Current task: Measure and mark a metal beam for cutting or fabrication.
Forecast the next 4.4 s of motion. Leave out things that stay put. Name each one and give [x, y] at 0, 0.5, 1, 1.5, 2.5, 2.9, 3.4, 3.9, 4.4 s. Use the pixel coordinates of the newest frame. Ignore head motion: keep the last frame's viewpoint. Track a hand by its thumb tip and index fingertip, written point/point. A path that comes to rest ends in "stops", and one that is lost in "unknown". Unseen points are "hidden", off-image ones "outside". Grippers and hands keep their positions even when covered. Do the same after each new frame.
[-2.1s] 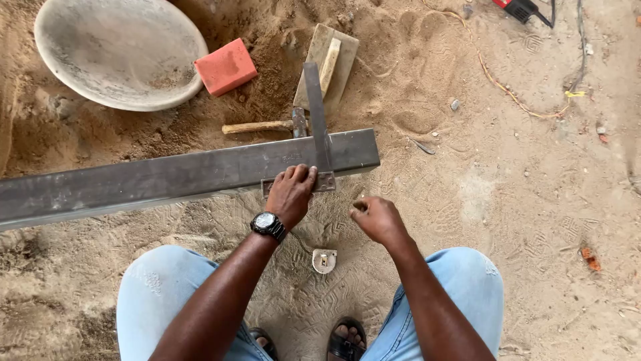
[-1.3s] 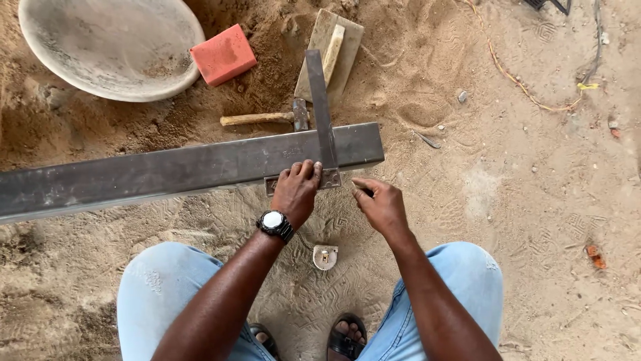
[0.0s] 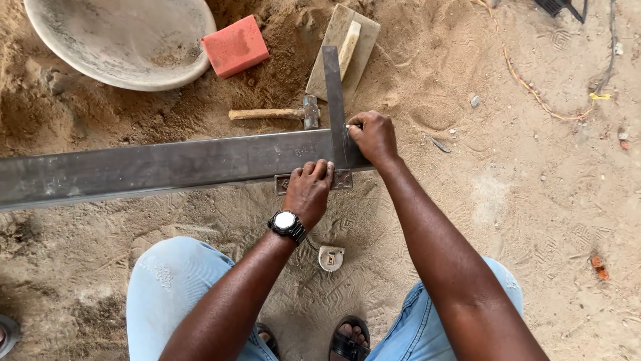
metal try square: [339, 133] [340, 134] [339, 134] [344, 134] [357, 149] [352, 148] stops
small white chalk piece: [348, 126] [353, 165] [348, 132] [371, 202] hidden hidden hidden hidden hidden
left hand: [316, 185]/[330, 162] [317, 186]/[330, 163] [321, 188]/[330, 164] [320, 185]/[333, 164] [336, 196]/[342, 187] [320, 179]/[301, 181] [314, 175]/[306, 169] stops
right hand: [352, 128]/[354, 125] [358, 163]/[357, 163] [351, 135]/[352, 130] [376, 206]/[373, 202] [344, 188]/[342, 180] [340, 171]/[344, 167] [344, 171]/[342, 165] [350, 167]/[344, 162] [345, 168]/[343, 169]

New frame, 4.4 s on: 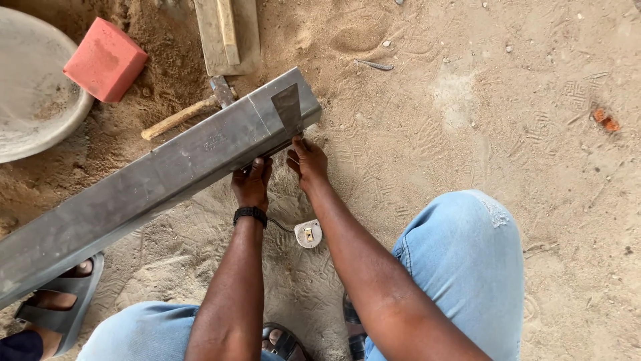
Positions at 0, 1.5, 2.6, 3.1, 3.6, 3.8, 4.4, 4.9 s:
metal try square: [291, 117] [282, 119] [281, 114] [279, 115] [277, 114] [281, 112] [308, 122] [285, 121]
small white chalk piece: hidden [299, 132] [303, 129] [300, 128] [295, 125] [296, 119] hidden hidden
left hand: [259, 159]/[253, 155] [255, 158]/[248, 156] [255, 158]/[248, 157] [255, 158]/[247, 155] [253, 158]/[246, 156] [253, 156]/[246, 154] [275, 177]/[269, 172] [318, 173]/[320, 177]
right hand: [294, 138]/[296, 138] [300, 135]/[302, 131] [310, 125]/[310, 124] [299, 134]/[301, 130] [297, 130]/[296, 130] [296, 122]/[298, 122] [343, 146]/[339, 140] [347, 98]/[350, 130]

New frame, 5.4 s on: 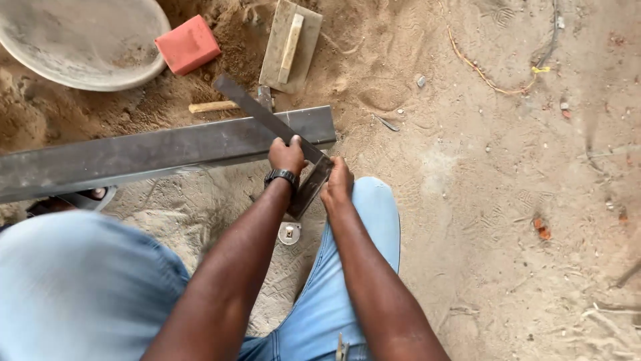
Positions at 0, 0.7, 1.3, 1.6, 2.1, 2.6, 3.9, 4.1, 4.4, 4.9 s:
metal try square: [287, 134] [293, 132] [287, 134] [287, 136] [288, 136] [290, 136] [288, 119] [286, 123] [285, 124] [291, 116]
left hand: [296, 136]/[295, 144] [271, 111]/[236, 90] [269, 115]/[255, 96] [268, 118]/[255, 97] [269, 117]/[258, 99] [277, 119]/[259, 103] [289, 121]/[253, 83] [290, 125]/[253, 85] stops
right hand: [335, 155]/[332, 158] [329, 160]/[328, 160] [324, 164]/[323, 161] [322, 167]/[322, 162] [321, 166]/[321, 161] [321, 164]/[319, 162] [319, 152]/[317, 149] [320, 154]/[318, 152] [320, 155]/[319, 152] [482, 49]/[496, 48]

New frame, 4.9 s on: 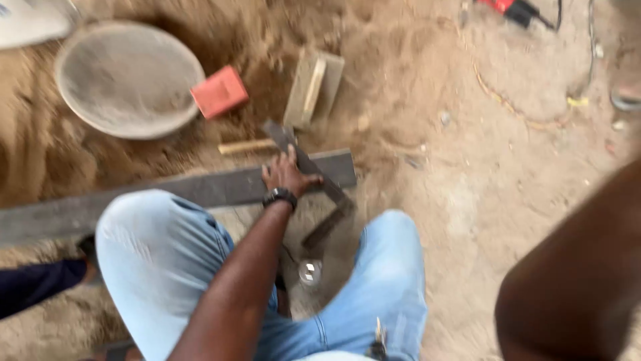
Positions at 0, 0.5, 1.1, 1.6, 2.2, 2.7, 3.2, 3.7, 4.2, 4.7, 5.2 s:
small white chalk piece: hidden hidden [367, 142] [315, 164] [306, 167] [313, 171] [320, 175] [328, 180] hidden hidden hidden
right hand: [510, 128]/[525, 128] [442, 115]/[443, 110] [374, 148]/[371, 142] [320, 164]/[317, 160] [309, 169]/[309, 163] [308, 170]/[307, 167] [322, 181]/[332, 189] [335, 180]/[335, 179] [352, 201]/[353, 196] [330, 210]/[339, 198] [331, 210]/[338, 199]

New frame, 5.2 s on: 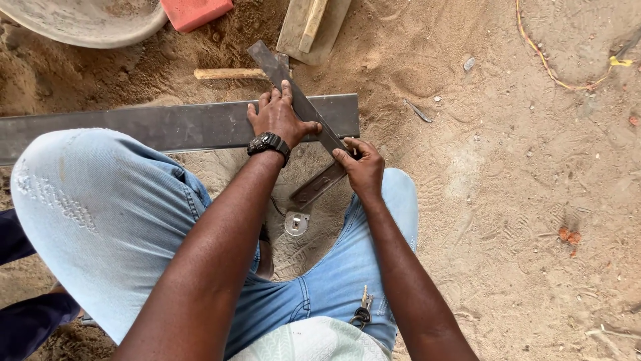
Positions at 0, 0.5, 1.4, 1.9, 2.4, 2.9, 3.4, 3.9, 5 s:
metal try square: [317, 119] [317, 119] [314, 119] [306, 116] [307, 114] [313, 116] [308, 114] [317, 121] [530, 27]
small white chalk piece: hidden hidden hidden [307, 97] [330, 108] [354, 120] hidden hidden hidden
left hand: [322, 133]/[283, 81] [321, 132]/[283, 81] [322, 133]/[283, 81] [318, 133]/[281, 81] [316, 129]/[282, 80] [323, 133]/[284, 81] [319, 135]/[285, 85] [325, 135]/[287, 83] outside
right hand: [335, 153]/[345, 141] [339, 151]/[346, 141] [351, 124]/[340, 111] [312, 99]/[314, 95] [319, 108]/[323, 109] [361, 124]/[360, 120] [316, 103]/[316, 102] [373, 151]/[372, 150] [504, 98]/[504, 94]

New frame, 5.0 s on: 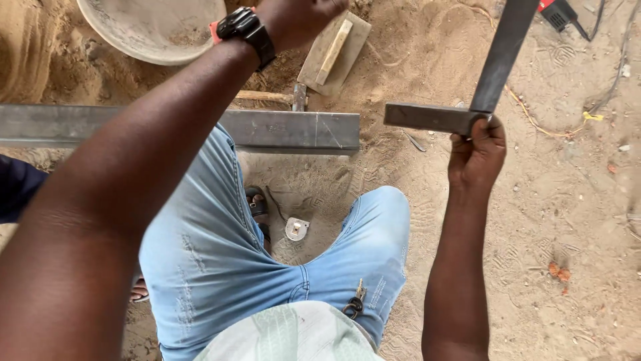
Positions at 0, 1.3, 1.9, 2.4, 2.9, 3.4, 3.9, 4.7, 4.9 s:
metal try square: [498, 65] [352, 49] [346, 46] [352, 42] [339, 32] [313, 35] [180, 89] [168, 86] [168, 86]
small white chalk piece: hidden hidden [372, 144] [373, 144] [306, 143] hidden hidden hidden hidden
silver tape measure: [296, 229] [296, 229] [296, 229] [296, 229] [296, 229] [296, 229] [284, 212] [261, 183] [276, 167]
left hand: [343, 4]/[338, 1] [317, 99]/[316, 97] [321, 68]/[321, 67] [323, 69]/[320, 70] [316, 64]/[307, 66] [271, 89]/[276, 67] [170, 152]/[167, 129] [241, 214]/[255, 153] [274, 198]/[285, 146]
right hand: [484, 118]/[484, 115] [349, 92]/[349, 81] [365, 155]/[362, 149] [366, 161]/[359, 150] [301, 163]/[300, 146] [295, 238]/[295, 222] [295, 241]/[297, 222] [254, 196]/[268, 178] [265, 178]/[280, 164]

